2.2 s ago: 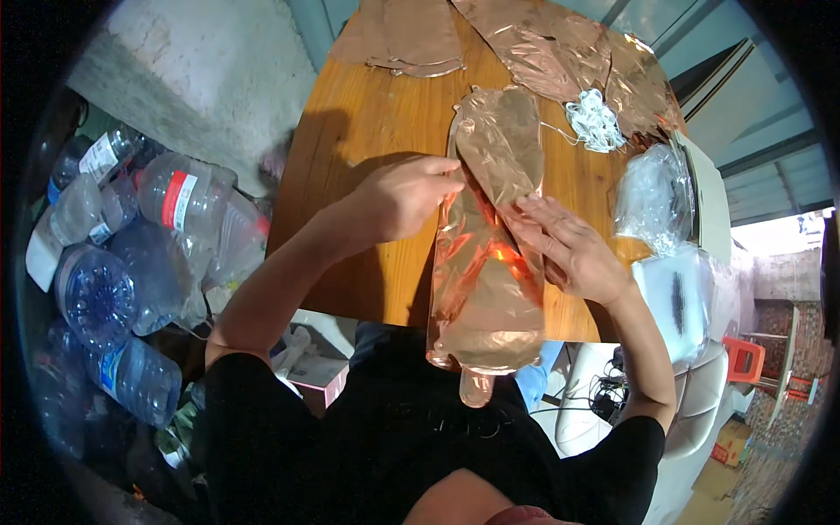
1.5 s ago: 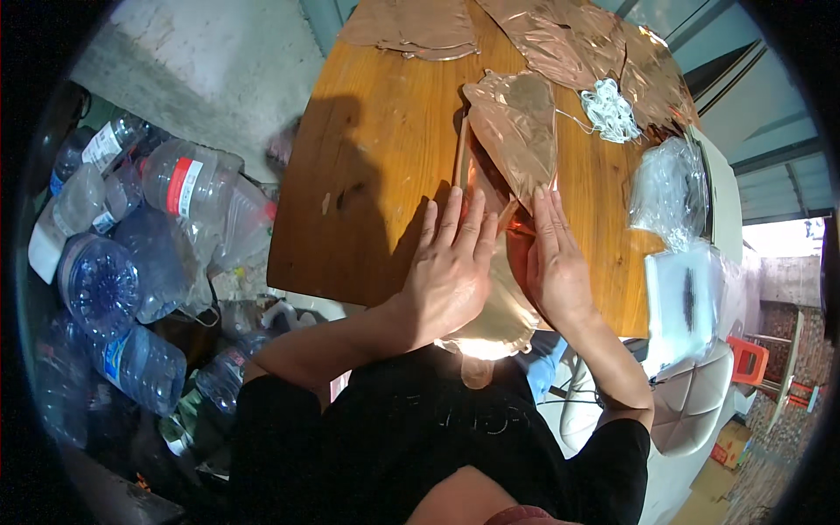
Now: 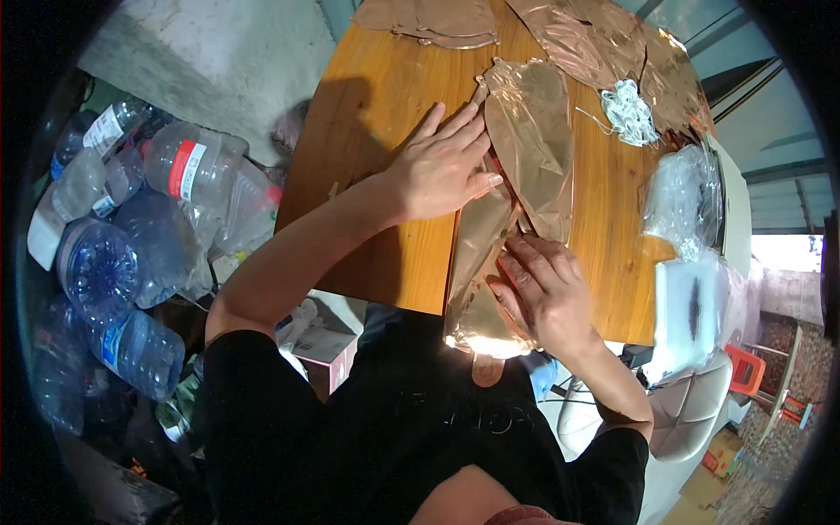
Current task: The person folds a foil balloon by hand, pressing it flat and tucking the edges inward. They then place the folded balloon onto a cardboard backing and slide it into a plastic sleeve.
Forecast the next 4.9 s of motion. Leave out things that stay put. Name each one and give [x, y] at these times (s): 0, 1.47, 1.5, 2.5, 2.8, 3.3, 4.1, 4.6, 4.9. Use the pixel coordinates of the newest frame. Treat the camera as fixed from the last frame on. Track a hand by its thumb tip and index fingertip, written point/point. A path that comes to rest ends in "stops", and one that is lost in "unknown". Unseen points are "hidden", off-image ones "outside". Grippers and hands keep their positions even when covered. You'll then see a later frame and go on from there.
copper foil balloon: [512, 207] [514, 206] [513, 207] [507, 214] [501, 209] [539, 188] [528, 186] stops
left hand: [488, 180]/[487, 129] [503, 200]/[506, 153] [504, 200]/[503, 155] [445, 286]/[452, 232] [429, 266]/[433, 229] [496, 139]/[505, 106] [451, 267]/[446, 229] [450, 266]/[448, 231] [456, 248]/[460, 220]
right hand: [503, 288]/[508, 253] [475, 341]/[465, 297] [475, 343]/[464, 300] [503, 347]/[484, 322] [498, 338]/[474, 316] [539, 315]/[516, 285] [525, 324]/[509, 282] [514, 319]/[496, 283] [510, 325]/[488, 288]

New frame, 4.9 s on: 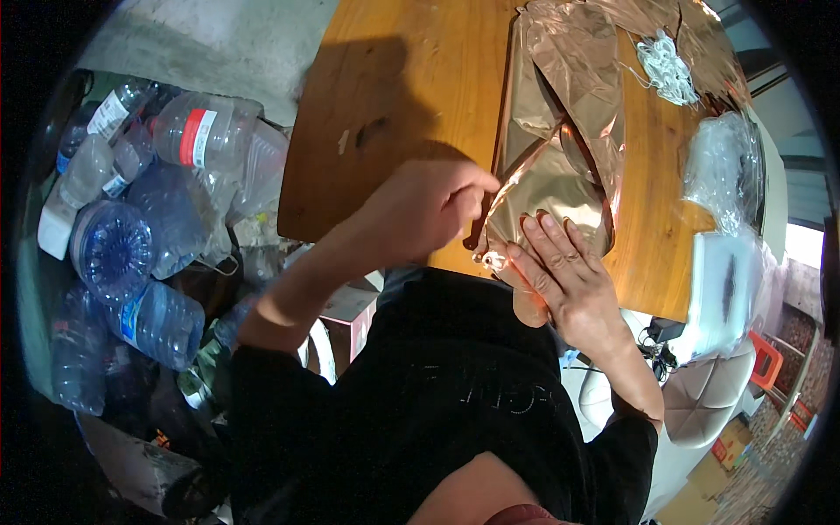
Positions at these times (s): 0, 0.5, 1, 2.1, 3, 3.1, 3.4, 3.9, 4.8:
left hand: [481, 199]/[486, 169] [478, 238]/[468, 224] [507, 181]/[545, 123] [509, 175]/[553, 127] unknown
right hand: [539, 285]/[516, 244] [522, 287]/[502, 248] [516, 296]/[494, 256] [501, 229]/[477, 213] [486, 314]/[490, 248] [491, 314]/[493, 251] [515, 297]/[490, 266] [505, 303]/[479, 273] [499, 322]/[479, 278]

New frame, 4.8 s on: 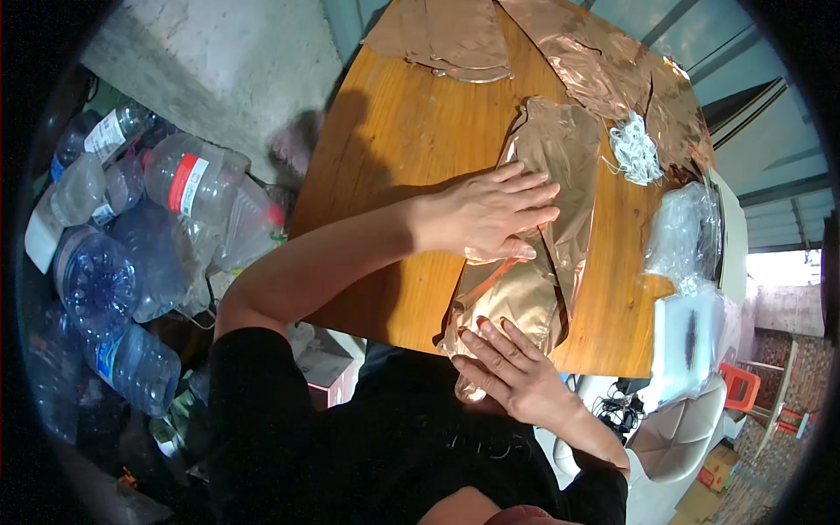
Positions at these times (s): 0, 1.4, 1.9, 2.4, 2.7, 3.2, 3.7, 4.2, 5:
left hand: [527, 252]/[553, 210] [508, 257]/[541, 202] stops
right hand: [480, 394]/[462, 356] [539, 278]/[563, 229] [507, 336]/[542, 278] [531, 304]/[554, 252] [552, 276]/[572, 225] [565, 195]/[578, 151] [531, 315]/[550, 252] [521, 348]/[535, 285] [587, 140]/[584, 113]

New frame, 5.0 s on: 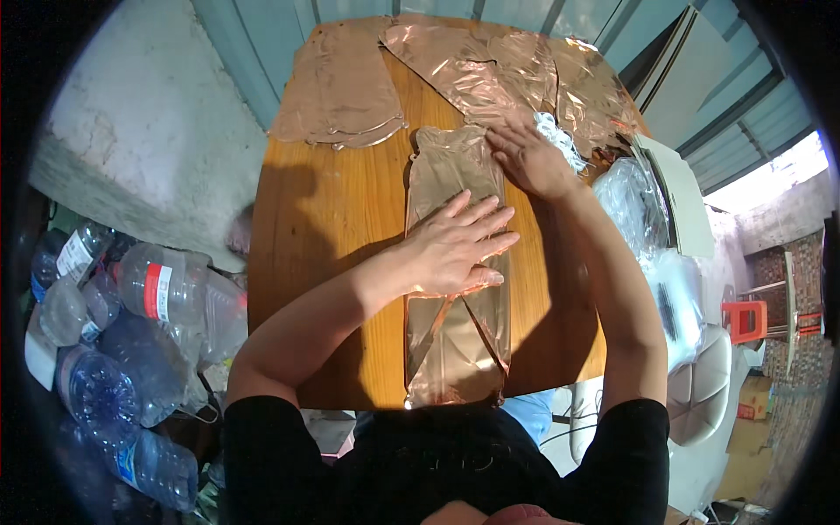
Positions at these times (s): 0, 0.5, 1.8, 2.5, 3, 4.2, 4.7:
copper foil balloon: [458, 262] [457, 262] [459, 268] [472, 163] [465, 178] [448, 251] [449, 255]
left hand: [496, 279]/[513, 233] [499, 268]/[513, 224] [490, 220]/[502, 181] [407, 125]/[457, 145] [421, 208]/[418, 201] [425, 314]/[404, 273] [467, 357]/[481, 301]
right hand: [501, 156]/[491, 131] [511, 196]/[503, 164] [510, 277]/[474, 248] [504, 177]/[478, 194] [503, 186]/[488, 205] [502, 268]/[509, 277] [504, 273]/[508, 269]

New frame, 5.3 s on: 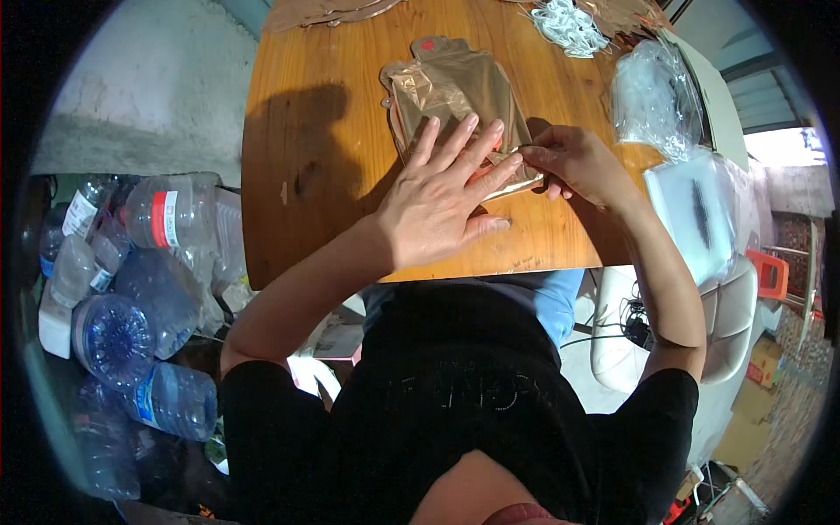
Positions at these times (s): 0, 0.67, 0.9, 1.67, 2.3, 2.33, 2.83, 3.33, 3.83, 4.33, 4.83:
copper foil balloon: [462, 125] [455, 128] [453, 126] [464, 125] [468, 126] [471, 126] [486, 119] [478, 132] stops
left hand: [496, 227]/[514, 159] [493, 233]/[506, 171] [491, 229]/[505, 165] [466, 220]/[467, 142] [422, 184]/[380, 124] [402, 173]/[357, 122] [407, 151]/[384, 120] [428, 149]/[421, 155] [423, 175]/[426, 149] [423, 175]/[430, 148] [438, 149]/[414, 121]
right hand: [521, 148]/[530, 162] [510, 220]/[509, 151] [507, 220]/[508, 151] [521, 101]/[530, 90] [488, 121]/[500, 118] [490, 122]/[501, 121] [512, 120]/[512, 120] [509, 168]/[511, 97] [510, 168]/[513, 101] [505, 172]/[502, 113] [516, 159]/[508, 105]

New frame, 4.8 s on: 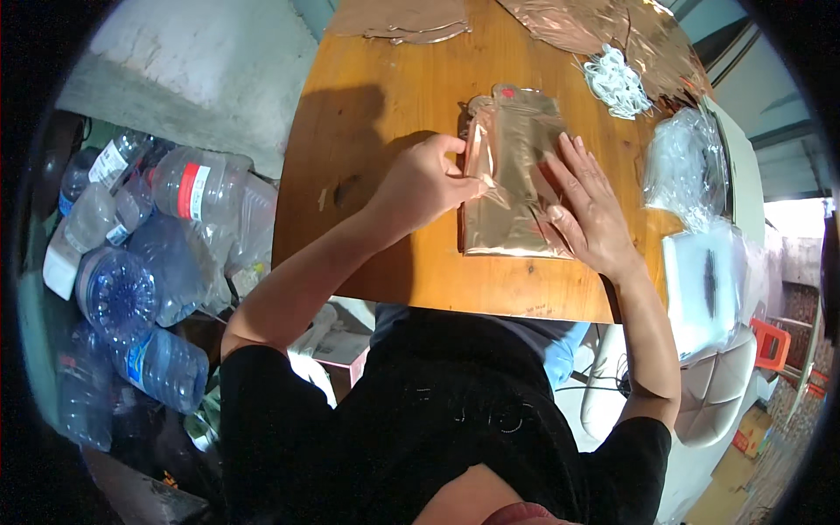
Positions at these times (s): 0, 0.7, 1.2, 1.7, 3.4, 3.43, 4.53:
left hand: [476, 186]/[457, 153] [482, 153]/[462, 106] [481, 292]/[506, 225] [489, 312]/[528, 248] [488, 312]/[526, 249] [489, 312]/[526, 247] [497, 270]/[525, 214]
right hand: [548, 210]/[549, 155] [552, 205]/[553, 154] [559, 181]/[561, 184] [561, 183]/[567, 190] unknown

